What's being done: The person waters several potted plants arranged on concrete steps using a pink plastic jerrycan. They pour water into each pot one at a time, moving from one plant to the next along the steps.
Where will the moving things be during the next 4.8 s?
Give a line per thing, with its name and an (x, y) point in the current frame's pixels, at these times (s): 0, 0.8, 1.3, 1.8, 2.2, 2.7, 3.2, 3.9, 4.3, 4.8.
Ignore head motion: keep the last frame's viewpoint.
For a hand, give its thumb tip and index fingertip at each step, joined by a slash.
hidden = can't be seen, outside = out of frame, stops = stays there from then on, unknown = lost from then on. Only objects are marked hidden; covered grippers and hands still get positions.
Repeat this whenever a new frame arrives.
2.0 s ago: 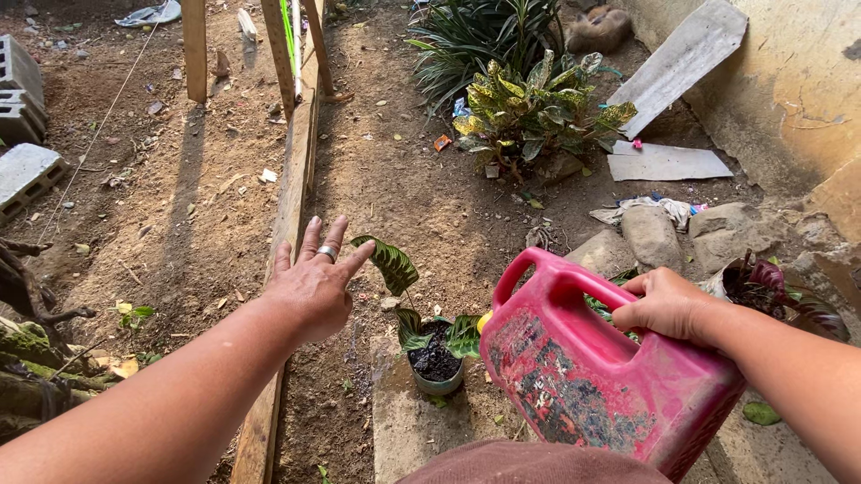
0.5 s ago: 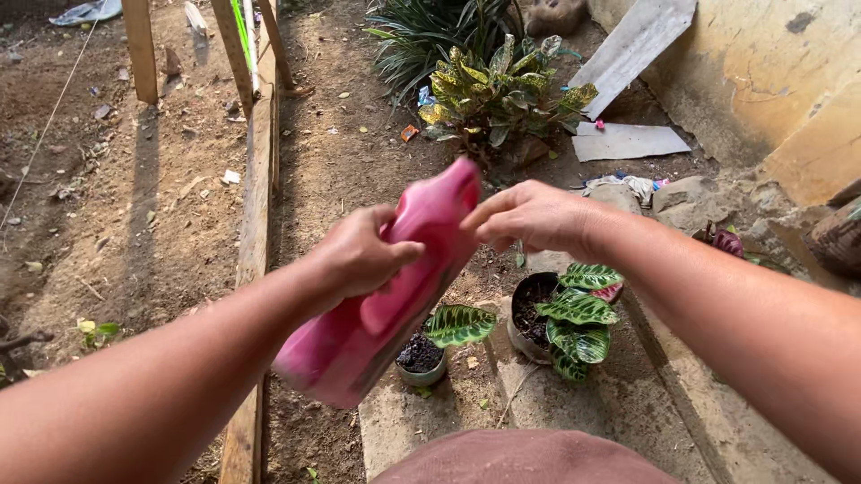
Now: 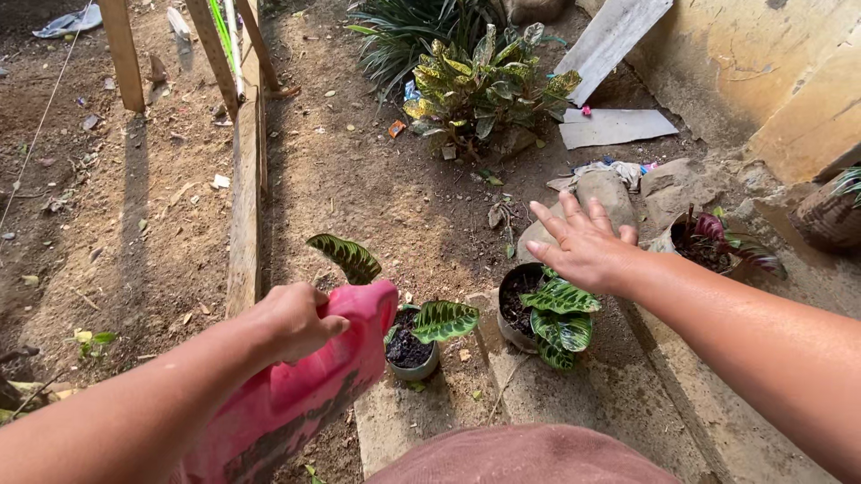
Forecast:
pink plastic jerrycan: (293, 386) (276, 372) (280, 391) (285, 368) (283, 349) (271, 325) (268, 326) (274, 316) (279, 317) (282, 322)
left hand: (346, 323)/(330, 326) (304, 325)/(343, 299) (313, 342)/(347, 325) (313, 325)/(356, 306) (313, 308)/(350, 290) (302, 287)/(348, 264) (299, 291)/(344, 264) (304, 277)/(345, 259) (311, 275)/(351, 260) (312, 275)/(357, 254)
right hand: (530, 245)/(536, 204) (607, 285)/(610, 238) unknown

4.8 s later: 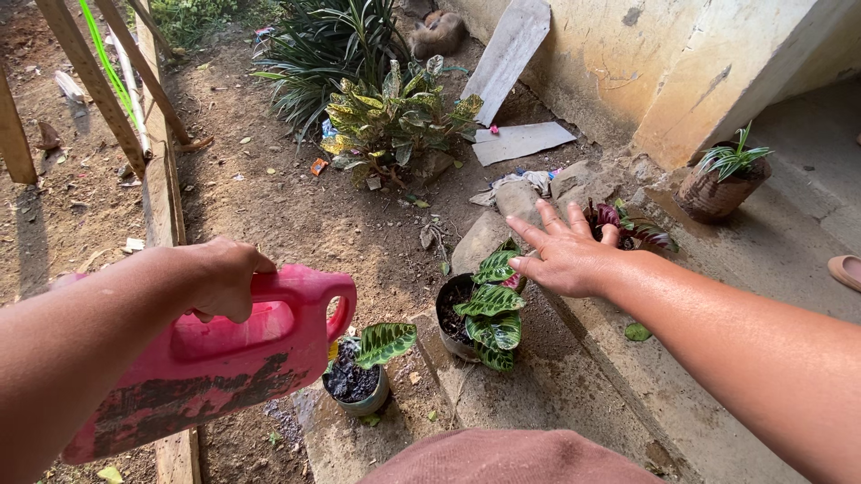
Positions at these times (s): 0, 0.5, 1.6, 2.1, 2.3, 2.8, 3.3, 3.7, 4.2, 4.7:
pink plastic jerrycan: (202, 354) (207, 357) (209, 349) (212, 365) (207, 366) (195, 367) (189, 368) (199, 368) (199, 372) (209, 366)
left hand: (226, 303)/(275, 278) (235, 311)/(280, 286) (238, 297)/(276, 287) (235, 315)/(272, 303) (232, 313)/(272, 299) (222, 313)/(266, 297) (220, 318)/(264, 302) (230, 321)/(274, 297) (229, 324)/(268, 312) (240, 320)/(277, 305)

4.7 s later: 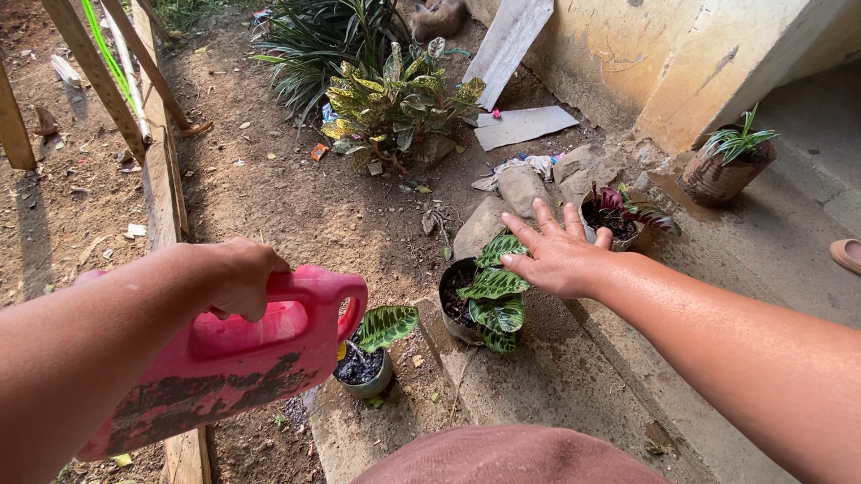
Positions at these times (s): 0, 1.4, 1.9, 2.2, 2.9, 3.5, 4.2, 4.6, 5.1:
pink plastic jerrycan: (215, 355) (184, 365) (199, 358) (185, 358) (165, 335) (166, 322) stops
left hand: (244, 309)/(280, 294) (209, 311)/(228, 296) (246, 307)/(260, 296) (231, 312)/(245, 302) (215, 295)/(228, 282) (226, 294)/(234, 280) (229, 297)/(232, 283) (226, 290)/(236, 280) (225, 290)/(237, 277)
right hand: (504, 262)/(507, 216) (502, 252)/(508, 210) (506, 262)/(517, 221) (507, 263)/(520, 223) (507, 265)/(518, 225) (507, 269)/(517, 227) (504, 272)/(511, 229) (501, 277)/(507, 234) (499, 279)/(505, 233)

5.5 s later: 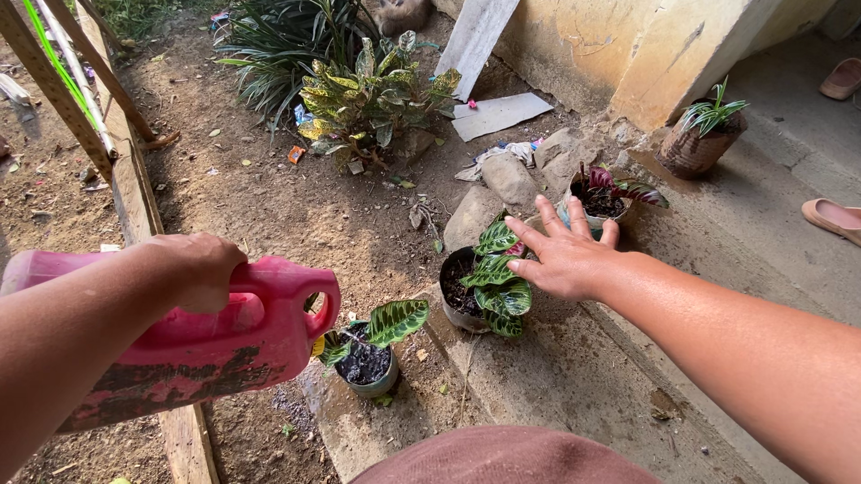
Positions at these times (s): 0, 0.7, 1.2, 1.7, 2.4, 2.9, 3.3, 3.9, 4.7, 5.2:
pink plastic jerrycan: (170, 336) (197, 335) (188, 349) (169, 352) (178, 360) (179, 357) (177, 353) (185, 367) (186, 376) (195, 385)
left hand: (235, 298)/(238, 281) (211, 287)/(231, 264) (212, 295)/(231, 284) (214, 292)/(231, 283) (222, 306)/(242, 299) (231, 315)/(242, 303) (224, 309)/(240, 300) (219, 316)/(241, 312) (218, 319)/(239, 314) (224, 330)/(250, 323)

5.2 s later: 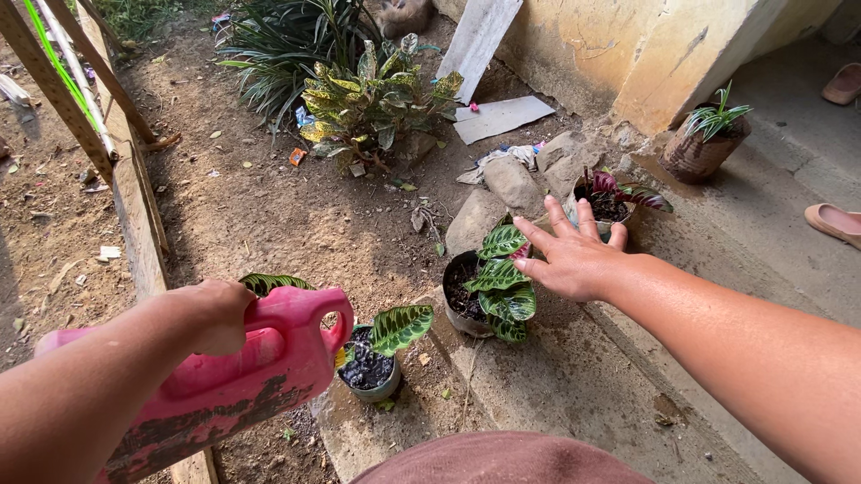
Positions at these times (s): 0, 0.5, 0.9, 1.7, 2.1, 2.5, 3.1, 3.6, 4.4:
pink plastic jerrycan: (199, 386) (225, 384) (267, 408) (330, 442) (468, 359) (545, 329) (543, 338) (533, 337) (529, 297)
left hand: (227, 331)/(253, 323) (240, 327)/(261, 323) (279, 354)/(281, 340) (353, 375)/(345, 367) (482, 319)/(484, 308) (392, 303)/(385, 318) (289, 287)/(325, 242) (279, 284)/(325, 240) (286, 292)/(326, 249)
right hand: (518, 265)/(517, 222) (518, 267)/(518, 223) (526, 269)/(519, 223) (487, 291)/(478, 247) (435, 290)/(435, 313) (487, 279)/(493, 285) (487, 288)/(496, 290) (489, 289)/(495, 282) (499, 253)/(490, 236)

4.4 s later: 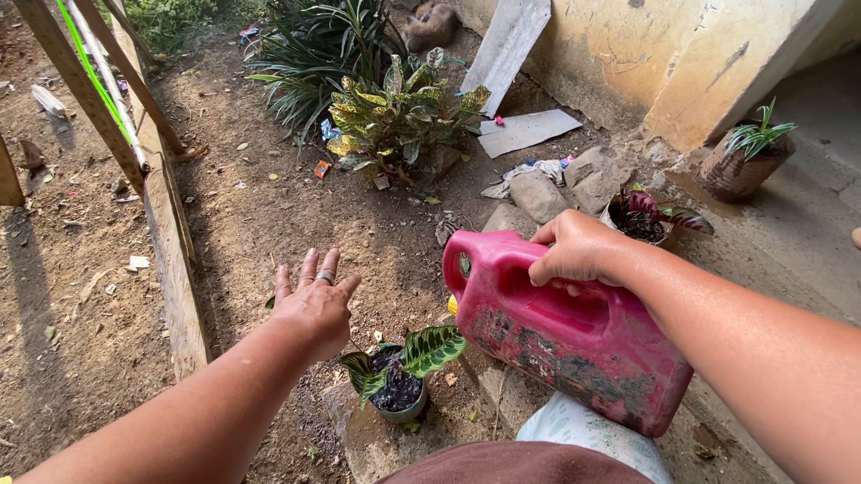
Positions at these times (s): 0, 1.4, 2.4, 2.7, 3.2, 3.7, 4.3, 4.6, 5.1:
pink plastic jerrycan: (568, 328) (546, 334) (541, 325) (540, 324) (536, 324) (530, 327) stops
left hand: (320, 315)/(359, 271) (295, 326)/(353, 270) (291, 331)/(327, 274) (271, 337)/(330, 277) (257, 353)/(328, 287) (262, 358)/(325, 293) (260, 366)/(327, 300) stops
right hand: (538, 282)/(527, 263) (517, 294)/(499, 272) (512, 284)/(494, 262) (510, 282)/(491, 260) (508, 281)/(487, 257) (498, 282)/(481, 264) (493, 282)/(473, 264) stops

